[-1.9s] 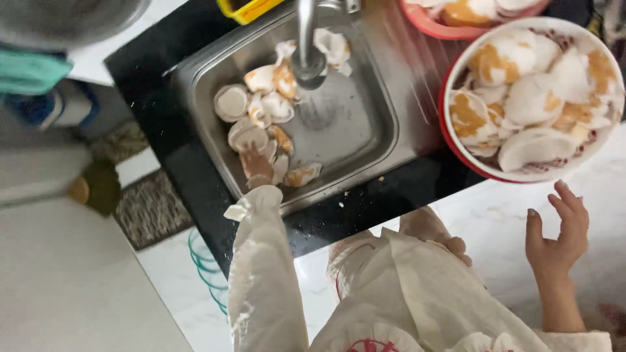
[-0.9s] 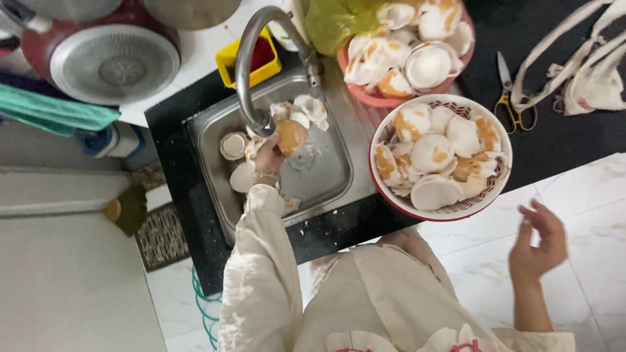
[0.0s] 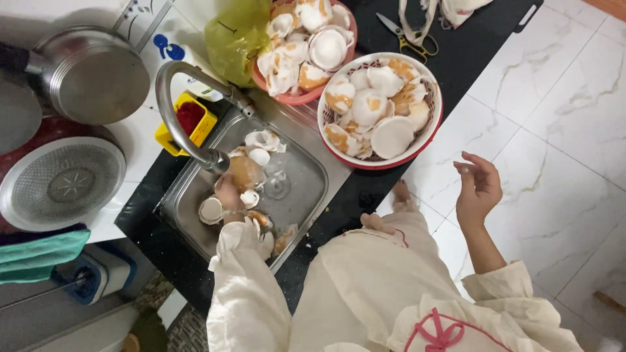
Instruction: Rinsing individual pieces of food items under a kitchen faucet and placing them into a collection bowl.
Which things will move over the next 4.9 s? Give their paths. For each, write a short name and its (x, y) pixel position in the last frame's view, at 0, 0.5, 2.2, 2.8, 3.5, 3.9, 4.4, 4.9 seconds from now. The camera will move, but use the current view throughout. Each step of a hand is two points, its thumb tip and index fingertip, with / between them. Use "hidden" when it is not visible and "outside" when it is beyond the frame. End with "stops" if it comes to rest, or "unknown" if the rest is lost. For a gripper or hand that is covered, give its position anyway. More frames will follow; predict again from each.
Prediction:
large brown-skinned coconut piece: (245, 172) (244, 161) (233, 159) (285, 156) (381, 135) (393, 141) stops
left hand: (228, 170)/(229, 170) (254, 165)/(242, 163) (243, 168)/(233, 163) (265, 158)/(274, 152) (380, 151)/(374, 117) (393, 161)/(397, 139) (387, 169)/(375, 140) (262, 231)/(260, 233)

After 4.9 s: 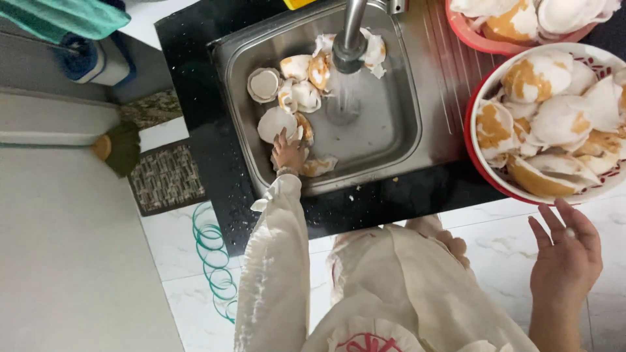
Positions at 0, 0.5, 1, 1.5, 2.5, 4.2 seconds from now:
large white coconut half: (277, 124) (290, 131) (354, 82) (349, 75) (353, 74) (336, 79)
left hand: (303, 144)/(300, 144) (296, 136)/(292, 133) (344, 72)/(347, 66) (338, 63)/(334, 58) (345, 91)/(315, 66) (347, 83)/(354, 79)
right hand: (561, 234)/(571, 215) (541, 223)/(547, 209) (558, 242)/(565, 227) (489, 209)/(496, 189) (361, 65)/(359, 67) (400, 160)/(409, 130)

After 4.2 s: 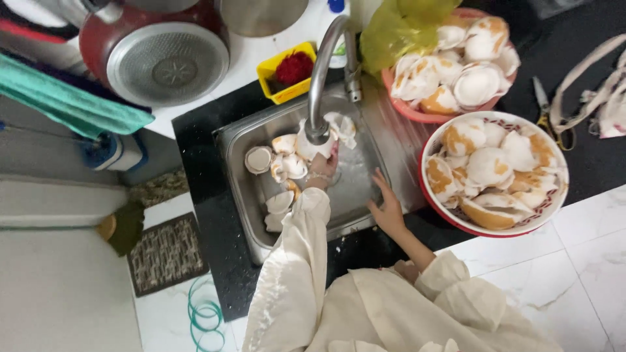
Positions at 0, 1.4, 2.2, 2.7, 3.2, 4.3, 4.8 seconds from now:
large white coconut half: (314, 142) (370, 158) (500, 160) stops
white coconut piece with brown specks: (280, 202) (280, 202) (280, 202) (280, 202) (276, 196) (322, 141) (326, 144)
left hand: (323, 144)/(329, 141) (364, 177)/(364, 182) (317, 205)/(317, 202) (295, 221)/(292, 209) (313, 207)/(291, 194) (312, 127)/(327, 126) (324, 135)/(318, 133)
right hand: (369, 198)/(372, 173) (368, 171)/(386, 153) (484, 176)/(514, 137) (439, 219)/(449, 191) (435, 231)/(434, 207) (520, 246)/(538, 228) (518, 243)/(534, 227)

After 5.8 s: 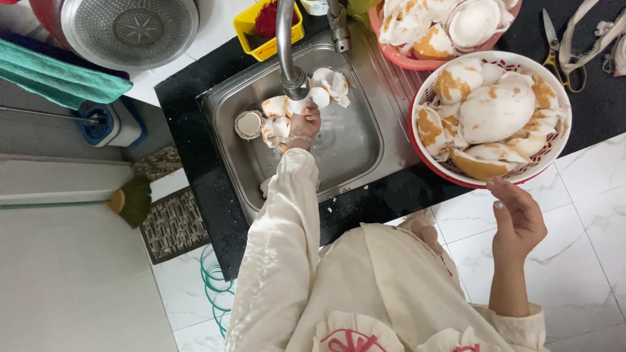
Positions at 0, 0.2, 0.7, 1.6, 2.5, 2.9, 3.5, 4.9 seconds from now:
white coconut piece with brown specks: (298, 104) (306, 96) (308, 94) (461, 78) (439, 88) stops
ragged white and tan coconut piece: (273, 183) (273, 183) (273, 183) (273, 183) (292, 188) (303, 147) (291, 94) (299, 110)
left hand: (306, 97)/(309, 98) (308, 103)/(307, 90) (310, 99)/(308, 91) (308, 162)/(314, 155) (291, 192)/(285, 189) (300, 152)/(293, 145) (299, 99)/(307, 92) (303, 111)/(314, 106)
right hand: (500, 200)/(507, 186) (498, 201)/(503, 188) (489, 198)/(493, 185) (445, 101)/(432, 92) (406, 180)/(400, 172) (403, 184)/(396, 176) (456, 199)/(452, 192) (424, 195)/(419, 186)

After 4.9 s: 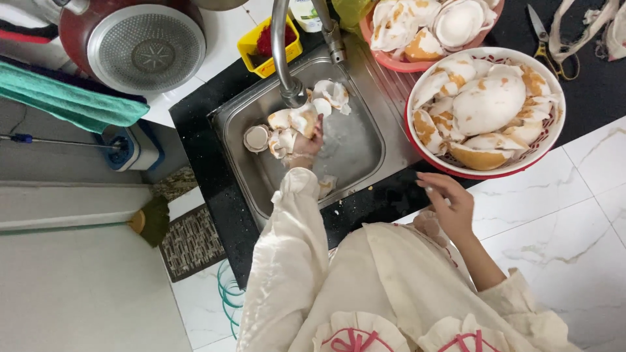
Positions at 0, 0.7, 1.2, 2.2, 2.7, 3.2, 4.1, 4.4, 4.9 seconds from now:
ragged white and tan coconut piece: (304, 119) (344, 140) (469, 106) (466, 112) stops
small brown-patched coconut piece: (326, 186) (326, 186) (326, 186) (339, 181) (285, 186) (272, 197) (305, 154) (305, 145) (312, 117)
curved orange-brown coconut piece: (296, 162) (296, 162) (296, 162) (296, 162) (290, 159) (321, 165) (305, 125) (309, 133) (318, 115)
left hand: (308, 120)/(318, 115) (326, 147)/(346, 155) (305, 174)/(315, 173) (347, 186)/(338, 180) (295, 189)/(292, 191) (282, 204)/(279, 219) (289, 155)/(300, 155) (292, 140)/(312, 140) (327, 122)/(318, 126)
right hand: (428, 186)/(422, 178) (353, 151)/(357, 137) (471, 106)/(482, 84) (376, 174)/(370, 166) (301, 166)/(289, 163) (320, 170)/(320, 164) (314, 113)/(310, 113) (316, 127)/(312, 127) (368, 151)/(371, 149)

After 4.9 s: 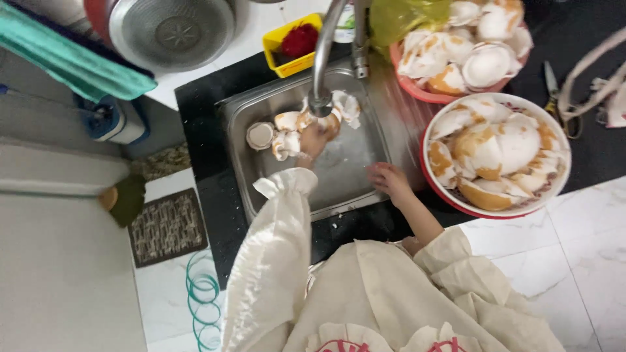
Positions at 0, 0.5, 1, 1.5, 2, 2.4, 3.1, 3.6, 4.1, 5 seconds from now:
small brown-patched coconut piece: (323, 122) (354, 134) (512, 111) (539, 125) (515, 139) stops
curved orange-brown coconut piece: (328, 121) (358, 132) (517, 109) (540, 125) (531, 137) stops
round brown-skinned coconut piece: (306, 119) (306, 119) (306, 119) (306, 119) (306, 119) (306, 119) (321, 137) (331, 129) (383, 152) (357, 148)
cup-shaped white coconut piece: hidden hidden hidden hidden hidden hidden (325, 141) (331, 122) (323, 109) (308, 159)
left hand: (336, 130)/(325, 132) (360, 137)/(347, 142) (515, 116)/(503, 112) (522, 152)/(537, 127) (300, 213)/(292, 209) (291, 214)/(285, 210) (305, 193)/(279, 177) (319, 113)/(320, 115) (324, 114)/(329, 113) (314, 167)/(305, 162)
right hand: (375, 167)/(376, 165) (381, 158)/(388, 151) (526, 111)/(546, 94) (548, 139)/(559, 114) (361, 155)/(358, 142) (312, 127)/(321, 127) (328, 123)/(327, 124) (332, 145)/(331, 135) (394, 148)/(388, 146) (366, 142)/(362, 141)

